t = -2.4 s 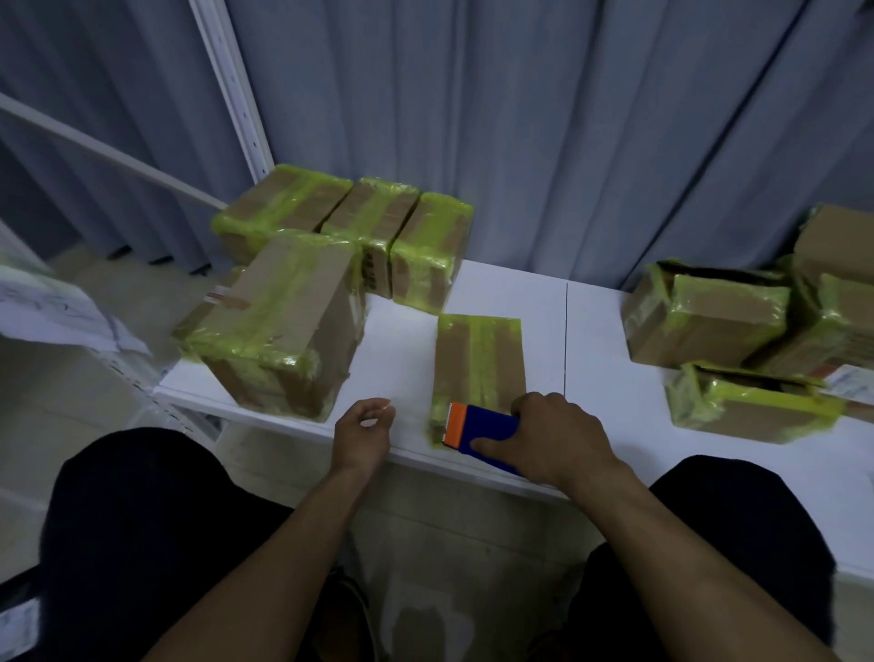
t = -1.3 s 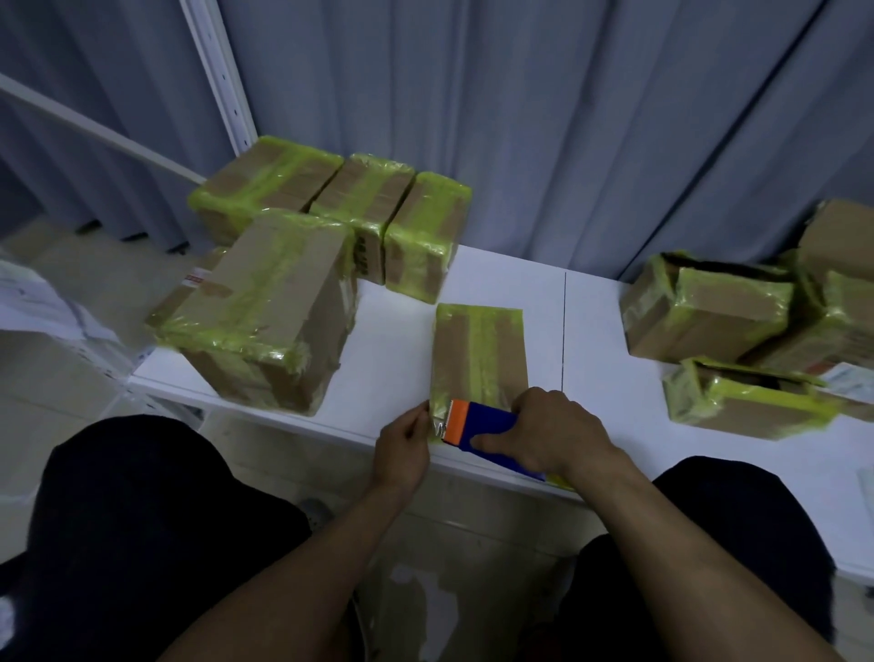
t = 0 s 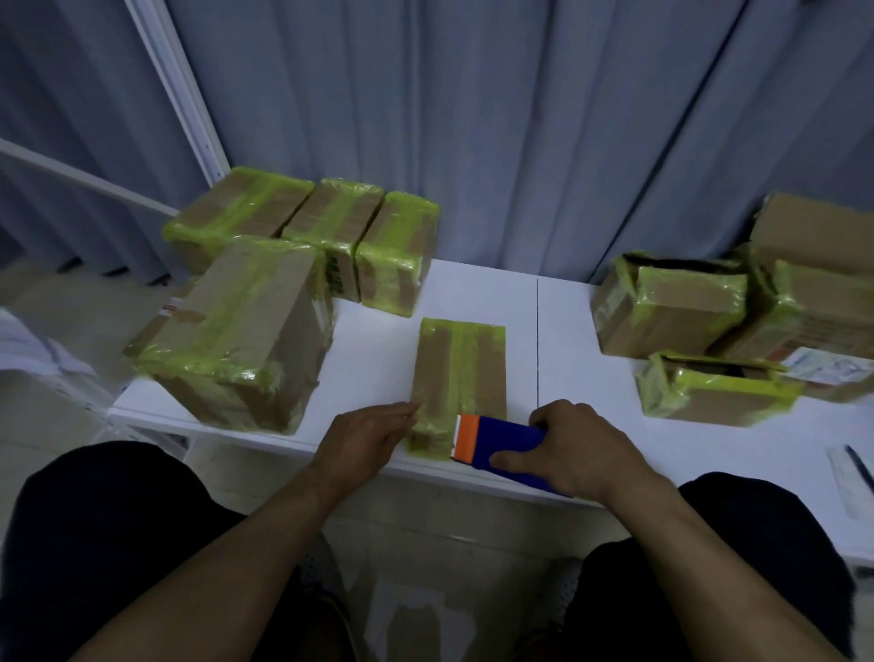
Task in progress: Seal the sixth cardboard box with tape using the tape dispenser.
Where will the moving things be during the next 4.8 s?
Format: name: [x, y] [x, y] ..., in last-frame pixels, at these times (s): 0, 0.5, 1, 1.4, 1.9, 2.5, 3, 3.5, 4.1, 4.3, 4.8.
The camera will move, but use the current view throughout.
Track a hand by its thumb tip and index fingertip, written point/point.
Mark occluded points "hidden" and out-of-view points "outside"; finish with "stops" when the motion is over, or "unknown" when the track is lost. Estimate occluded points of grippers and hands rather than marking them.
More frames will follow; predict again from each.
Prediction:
blue and orange tape dispenser: [500, 446] [508, 450] [506, 453] [498, 458] [520, 469] [522, 465] [508, 465] [523, 469] [486, 457] [486, 461] [502, 474]
small flat taped cardboard box: [459, 385] [464, 389] [463, 389] [459, 390] [469, 398] [461, 394] [455, 388] [452, 390] [439, 381] stops
left hand: [409, 438]/[418, 412] [422, 463]/[433, 437] [434, 457]/[447, 437] [418, 458]/[438, 434] [424, 475]/[441, 447] [418, 461]/[446, 440] [431, 461]/[447, 442] [428, 449]/[437, 436] [432, 450]/[438, 437] [426, 453]/[437, 436] [420, 440]/[431, 430]
right hand: [489, 458]/[526, 444] [491, 464]/[529, 439] [490, 468]/[525, 442] [485, 474]/[518, 451] [510, 487]/[544, 462] [509, 478]/[543, 456] [495, 479]/[529, 461] [510, 484]/[545, 465] [478, 471]/[511, 447] [467, 473]/[511, 451] [485, 487]/[524, 470]

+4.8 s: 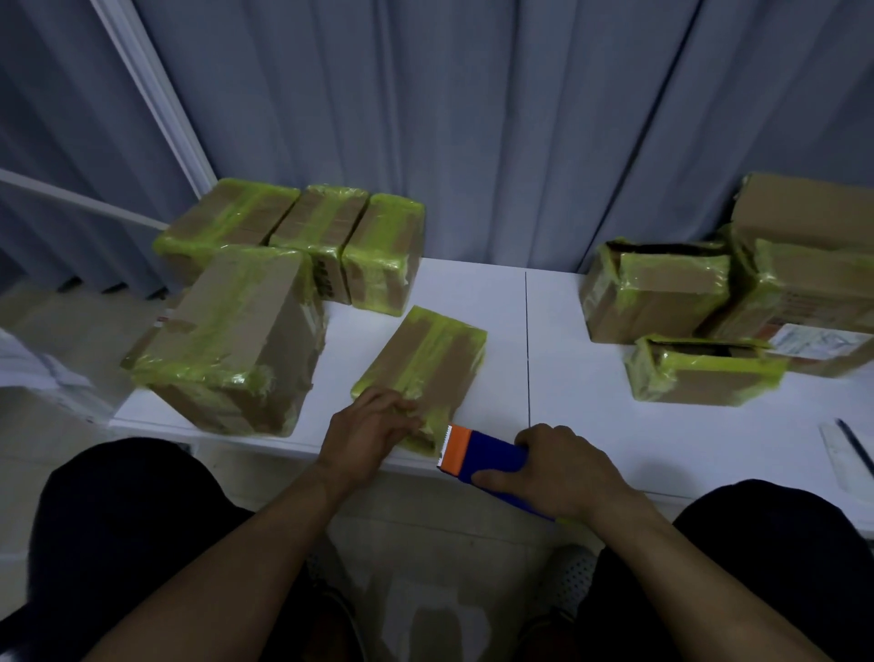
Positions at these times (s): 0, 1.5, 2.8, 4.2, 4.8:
blue and orange tape dispenser: [489, 463] [476, 440] [511, 428] [475, 455] [487, 458]
small flat taped cardboard box: [421, 377] [419, 372] [418, 398] [446, 376] [446, 376]
left hand: [411, 435]/[421, 424] [436, 438]/[423, 425] [463, 481]/[436, 421] [406, 415]/[415, 413] [372, 408]/[377, 404]
right hand: [471, 476]/[511, 458] [458, 449]/[493, 428] [492, 429]/[532, 441] [471, 469]/[488, 463] [483, 470]/[512, 471]

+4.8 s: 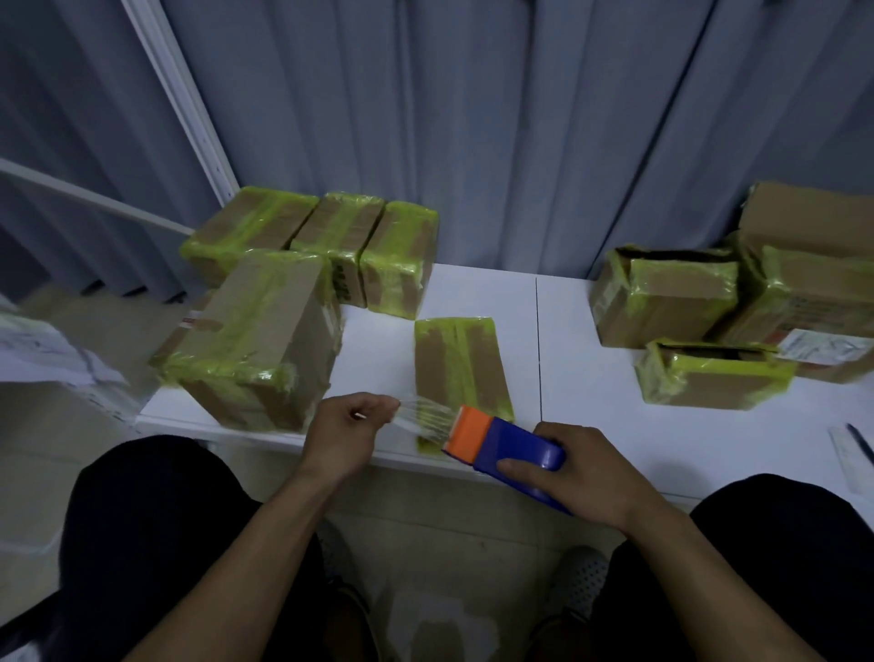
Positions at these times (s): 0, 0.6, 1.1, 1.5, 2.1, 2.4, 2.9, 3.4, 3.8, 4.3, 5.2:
blue and orange tape dispenser: [505, 450] [482, 440] [467, 434] [467, 433] [470, 432] [476, 433] [477, 435] [505, 437] [511, 439] [508, 445] [526, 451]
left hand: [393, 404]/[398, 400] [372, 406]/[376, 403] [378, 419]/[377, 417] [410, 423]/[392, 417] [426, 434]/[430, 415] [418, 433]/[426, 412] [430, 433]/[439, 418] [428, 433]/[438, 419] [427, 447]/[437, 429] [442, 464]/[458, 434] [427, 451]/[445, 429]
right hand: [502, 461]/[530, 464] [474, 449]/[515, 449] [451, 442]/[494, 420] [447, 442]/[490, 417] [450, 439]/[494, 418] [455, 442]/[497, 422] [463, 439]/[498, 419] [492, 448]/[527, 431] [496, 454]/[533, 425] [492, 461]/[527, 425] [509, 466]/[550, 446]

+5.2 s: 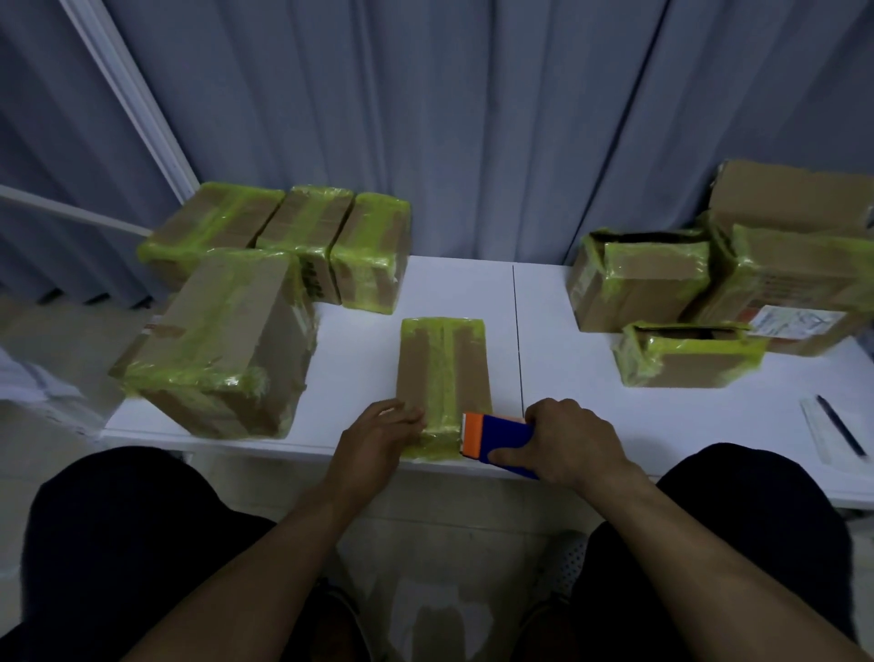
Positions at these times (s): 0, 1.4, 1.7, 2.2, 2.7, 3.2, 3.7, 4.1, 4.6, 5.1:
blue and orange tape dispenser: [505, 442] [495, 437] [490, 437] [498, 437] [482, 438] [482, 441] [503, 445] [472, 441] [465, 439] [462, 431]
small flat taped cardboard box: [442, 384] [426, 378] [424, 378] [411, 378] [403, 375] [400, 372] [402, 373] [403, 372] [401, 372] [394, 372]
left hand: [407, 447]/[424, 424] [412, 439]/[431, 417] [426, 441]/[436, 419] [404, 427]/[413, 416] [419, 443]/[430, 424] [405, 428]/[421, 415] [408, 432]/[421, 421] [425, 438]/[423, 427] [419, 433]/[427, 425] [417, 427]/[426, 419]
right hand: [489, 458]/[529, 435] [478, 452]/[517, 431] [474, 453]/[513, 429] [485, 450]/[523, 431] [465, 452]/[501, 429] [467, 456]/[504, 434] [486, 458]/[523, 439] [453, 450]/[493, 432] [450, 443]/[488, 425] [446, 442]/[478, 417]

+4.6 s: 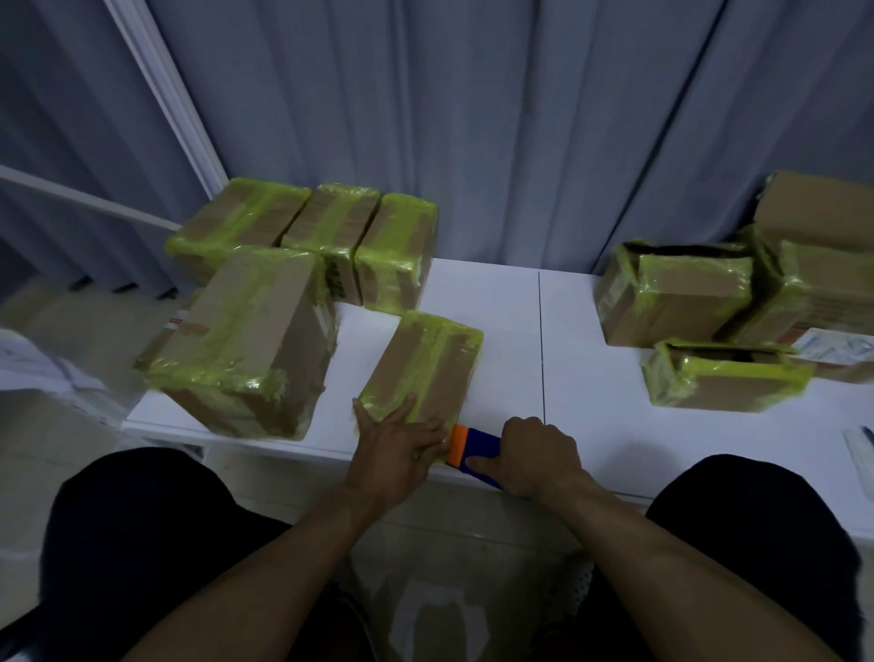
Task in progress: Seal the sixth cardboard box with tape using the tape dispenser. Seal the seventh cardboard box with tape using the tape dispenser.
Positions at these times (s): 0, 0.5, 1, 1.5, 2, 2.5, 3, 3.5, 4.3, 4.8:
blue and orange tape dispenser: [486, 455] [483, 447] [493, 439] [498, 418] [474, 397] [593, 359] [755, 288] [764, 289] [613, 318] [613, 323]
small flat taped cardboard box: [422, 379] [414, 379] [402, 381] [376, 378] [347, 340] stops
cardboard box with yellow-taped flaps: [673, 293] [673, 293] [673, 293] [673, 293] [673, 293] [673, 293] [686, 291] [668, 298] [547, 379] [552, 386]
left hand: [439, 446]/[447, 438] [438, 440]/[447, 432] [440, 441]/[431, 415] [422, 427]/[416, 393] [384, 377]/[378, 342] [523, 345]/[523, 306] [658, 293]/[656, 260] [646, 274]/[655, 254] [504, 369]/[512, 331] [535, 410]/[535, 358]
right hand: [471, 458]/[510, 441] [466, 457]/[500, 433] [473, 439]/[516, 442] [481, 416]/[514, 423] [460, 395]/[489, 411] [588, 327]/[604, 370] [749, 270]/[755, 322] [761, 268]/[759, 316] [612, 291]/[621, 328] [611, 300]/[628, 339]

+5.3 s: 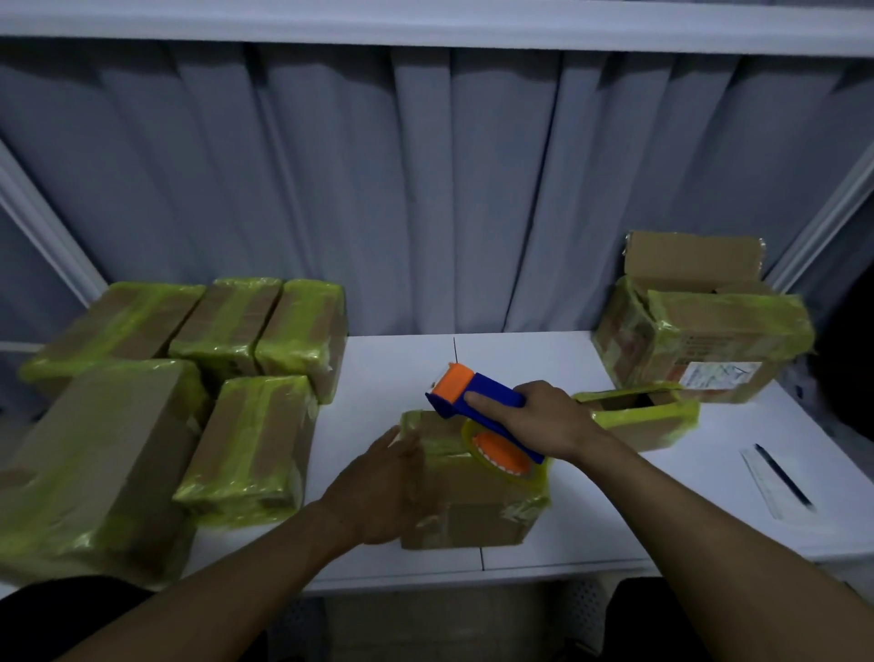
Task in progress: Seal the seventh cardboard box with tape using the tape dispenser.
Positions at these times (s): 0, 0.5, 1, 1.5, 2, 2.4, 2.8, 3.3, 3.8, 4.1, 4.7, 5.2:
blue and orange tape dispenser: [486, 410] [481, 391] [467, 393] [465, 397] [458, 403] [470, 403] [471, 419] [466, 432] [467, 440] [467, 442] [478, 431] [521, 424]
left hand: [445, 500]/[450, 453] [395, 360]/[419, 366] [396, 373]/[403, 377] [398, 373]/[401, 375] [369, 380]/[372, 380] [325, 396]/[322, 397] [349, 430]/[338, 436] [375, 456]/[365, 466] [407, 464]/[379, 466] [391, 438]/[425, 467] [440, 497]/[434, 420] [441, 495]/[430, 417]
right hand: [470, 394]/[508, 424] [472, 375]/[484, 399] [462, 389]/[473, 397] [457, 393]/[477, 409] [451, 401]/[474, 405] [456, 390]/[491, 404] [447, 400]/[493, 411] [438, 420]/[482, 416] [439, 427]/[486, 424] [439, 428]/[486, 424] [465, 411]/[499, 428] [506, 403]/[536, 418]

